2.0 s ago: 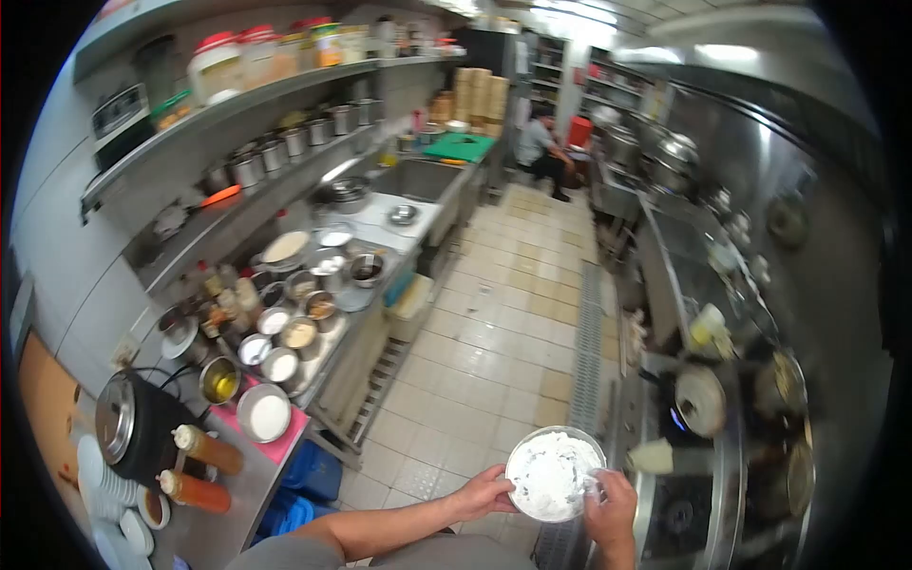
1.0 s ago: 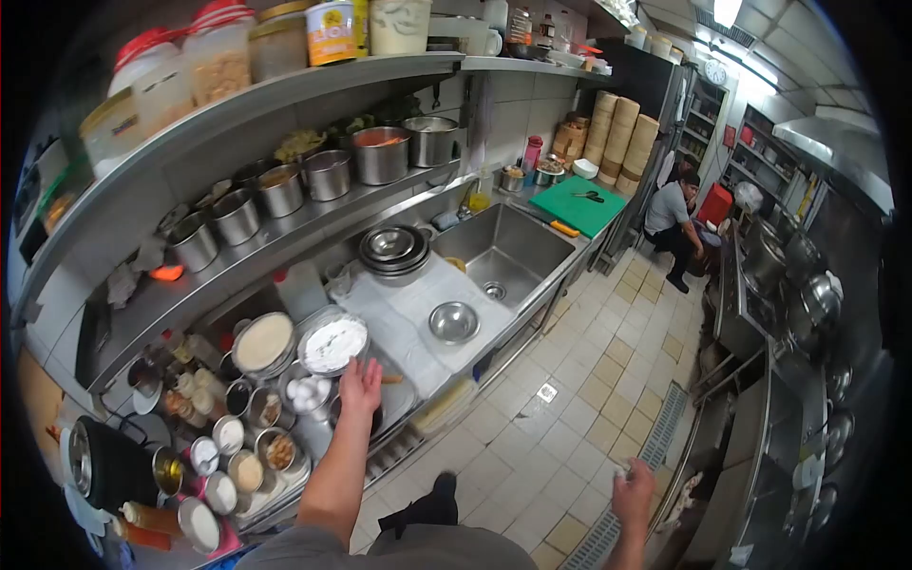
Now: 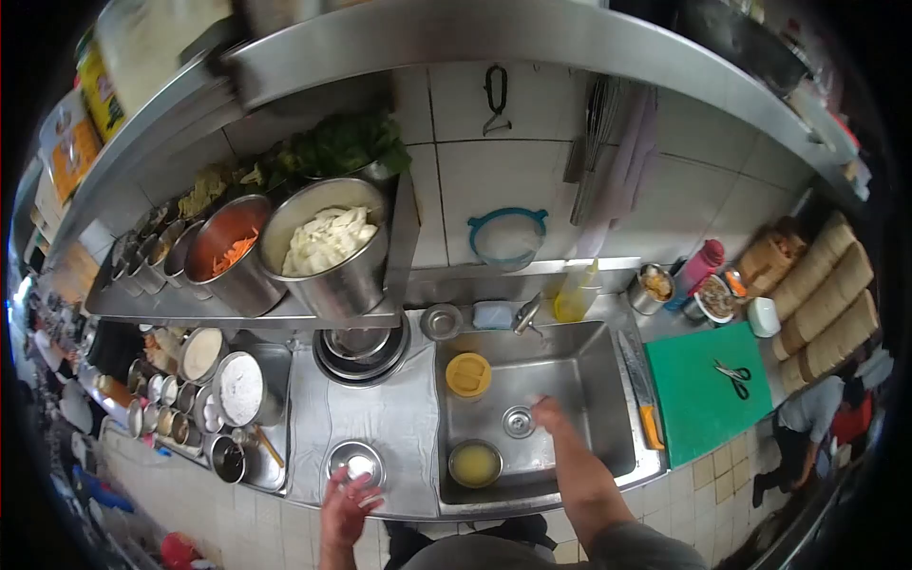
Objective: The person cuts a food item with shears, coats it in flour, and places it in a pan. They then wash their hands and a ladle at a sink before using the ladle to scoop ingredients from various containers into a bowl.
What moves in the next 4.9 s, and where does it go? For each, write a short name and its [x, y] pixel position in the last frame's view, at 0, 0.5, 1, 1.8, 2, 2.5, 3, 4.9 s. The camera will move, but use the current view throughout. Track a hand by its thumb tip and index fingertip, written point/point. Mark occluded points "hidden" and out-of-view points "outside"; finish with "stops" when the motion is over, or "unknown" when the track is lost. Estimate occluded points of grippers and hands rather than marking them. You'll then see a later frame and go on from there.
left hand: [342, 488]/[345, 469] [485, 442]/[472, 421] [528, 339]/[533, 341] [487, 331]/[490, 342] [520, 340]/[528, 341] [515, 337]/[512, 331] [489, 346]/[499, 341] unknown
right hand: [526, 415]/[528, 400] [543, 346]/[533, 344] [510, 347]/[492, 348] [509, 362]/[500, 356] [512, 343]/[504, 340] [507, 336]/[501, 330] [487, 320]/[483, 317] unknown

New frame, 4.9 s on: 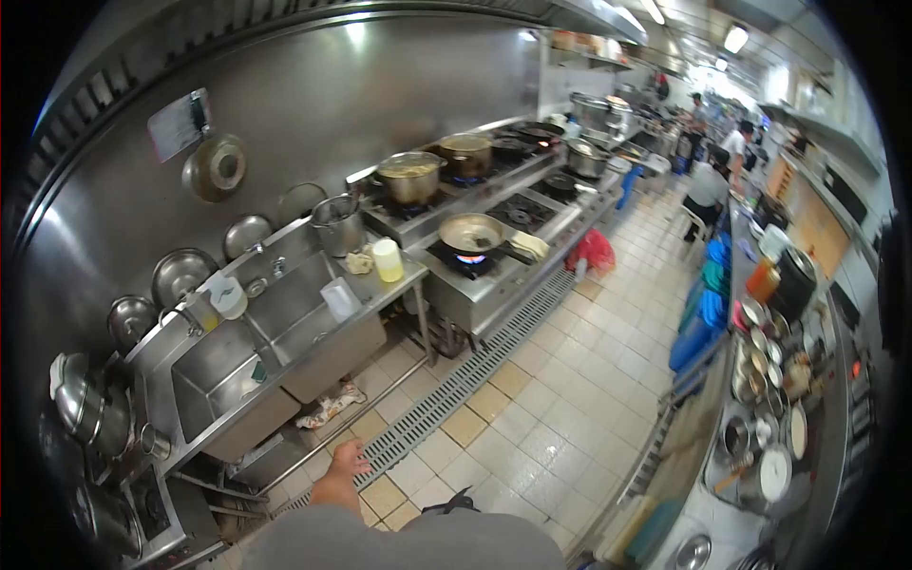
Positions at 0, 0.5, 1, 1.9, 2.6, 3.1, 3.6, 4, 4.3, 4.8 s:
long steel ladle with wooden handle: hidden hidden hidden [370, 194] [448, 176] [455, 269] [367, 277] [319, 272] [304, 273] [296, 279]

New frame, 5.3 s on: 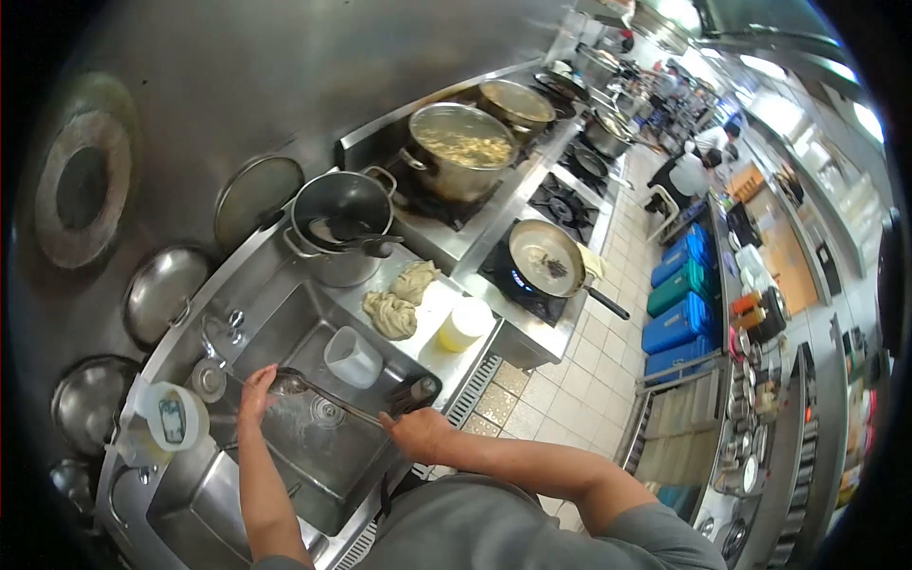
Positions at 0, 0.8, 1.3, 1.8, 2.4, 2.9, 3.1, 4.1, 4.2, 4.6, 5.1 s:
long steel ladle with wooden handle: [346, 406] [355, 415] [352, 420] [346, 421] [303, 423] [242, 388] [308, 420] [590, 415] [599, 384] [606, 303] [618, 304]
left hand: [271, 369]/[273, 367] [266, 374]/[260, 361] [290, 382]/[293, 374] [266, 391]/[273, 385] [305, 404]/[305, 396] [249, 391]/[253, 386] [274, 390]/[276, 389] [262, 331]/[241, 321] [284, 357]/[272, 353] [419, 365]/[395, 363] [476, 345]/[459, 347]
right hand: [406, 442]/[389, 417] [406, 438]/[392, 424] [413, 453]/[388, 423] [403, 454]/[383, 426] [306, 444]/[310, 444] [230, 378]/[238, 393] [297, 412]/[298, 413] [601, 475]/[606, 474] [600, 451]/[602, 454] [612, 340]/[608, 334] [628, 330]/[619, 331]

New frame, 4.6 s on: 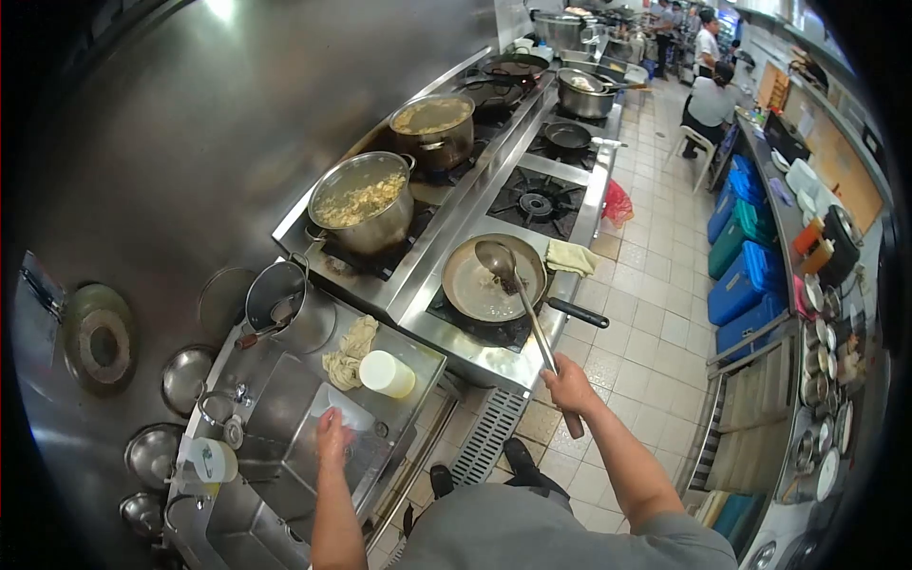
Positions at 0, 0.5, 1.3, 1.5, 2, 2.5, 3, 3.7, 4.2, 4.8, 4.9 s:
long steel ladle with wooden handle: [534, 325] [535, 329] [403, 534] [394, 504] [679, 459] [738, 364] hidden hidden [642, 373] [564, 498] [568, 512]
squeeze bottle of brown sauce: hidden hidden hidden hidden hidden [852, 376] [852, 376] [848, 365] [861, 304] [637, 239] [613, 245]
left hand: [339, 417]/[331, 415] [374, 398]/[378, 397] outside outside [626, 487]/[622, 470] [737, 368]/[739, 364] [703, 331]/[692, 329] [708, 332]/[701, 332] [642, 365]/[632, 368] [561, 492]/[559, 496] [566, 506]/[565, 510]
right hand: [545, 373]/[548, 363] [555, 361]/[545, 364] [434, 546]/[427, 553] [436, 540]/[431, 521] [690, 494]/[688, 478] [778, 415]/[770, 407] [842, 389]/[842, 390] [849, 359]/[853, 365] [863, 301]/[873, 298] [655, 250]/[641, 224] [631, 251]/[615, 232]

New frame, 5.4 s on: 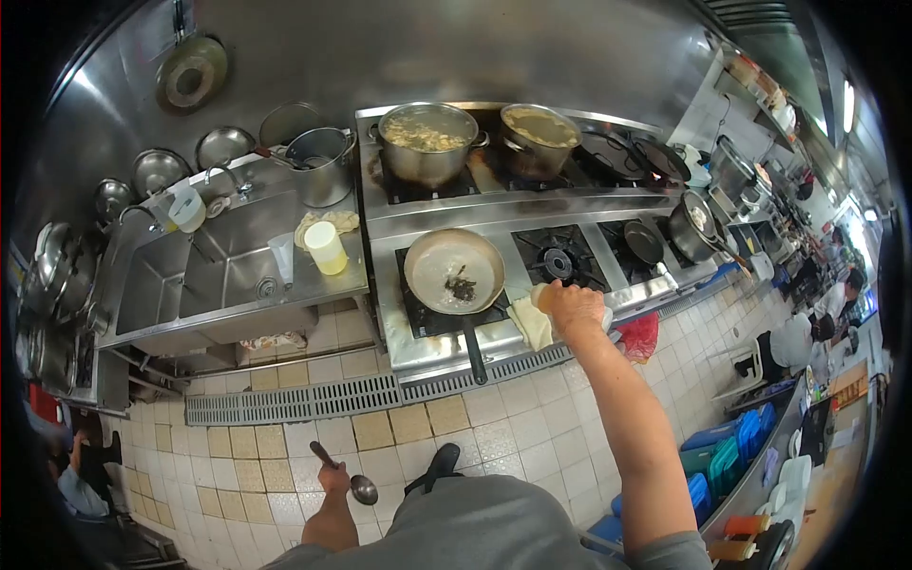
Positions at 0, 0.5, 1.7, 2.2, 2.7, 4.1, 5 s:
long steel ladle with wooden handle: [342, 472] [356, 427] [634, 461] [699, 485] [712, 475] [755, 516] [769, 505]
squeeze bottle of brown sauce: [564, 304] [578, 310] hidden outside stops
left hand: [342, 463]/[337, 467] [359, 425]/[356, 426] [638, 457]/[636, 456] [711, 473]/[706, 473] [729, 458]/[723, 458] [788, 486]/[781, 489] [780, 498]/[775, 495]

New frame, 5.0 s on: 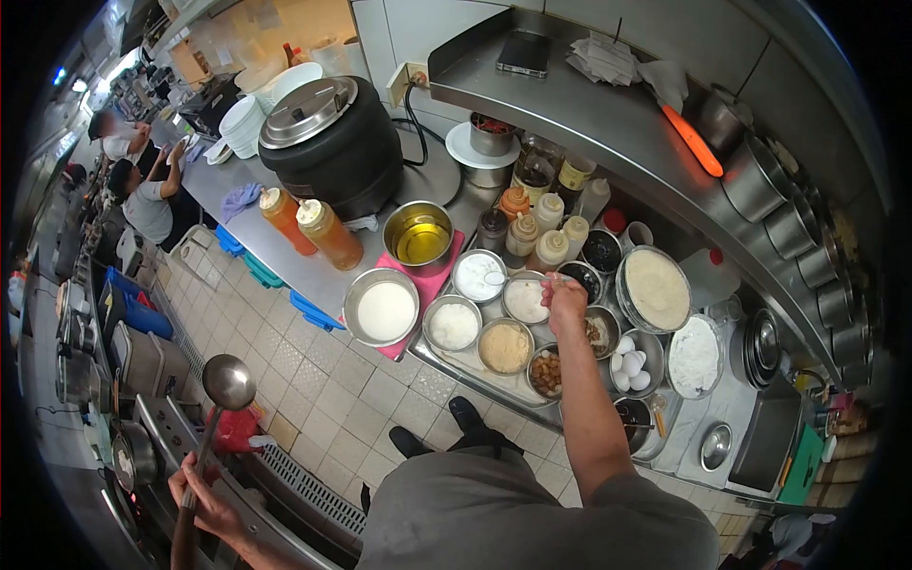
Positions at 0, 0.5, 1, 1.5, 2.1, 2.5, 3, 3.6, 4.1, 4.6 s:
long steel ladle with wooden handle: [205, 449] [209, 446] [210, 446] [215, 443] [301, 400] [299, 401] [296, 406] [292, 411] [268, 422] [277, 422]
small metal spoon: [524, 278] [524, 277] [521, 277] [522, 278] [454, 298] [519, 275] [504, 282] [538, 296] [511, 295] [467, 331]
left hand: [186, 469]/[193, 463] [183, 471]/[191, 465] [182, 475]/[190, 469] [179, 477]/[188, 470] [242, 415]/[253, 420] [246, 423]/[250, 427] unknown
right hand: [553, 273]/[546, 275] [552, 271]/[546, 274] [553, 270]/[547, 273] [555, 272]/[549, 275] [487, 287]/[483, 287] [533, 271]/[534, 268] [540, 275]/[533, 275] [547, 282]/[542, 278] [537, 304]/[533, 297] [484, 322]/[481, 322]

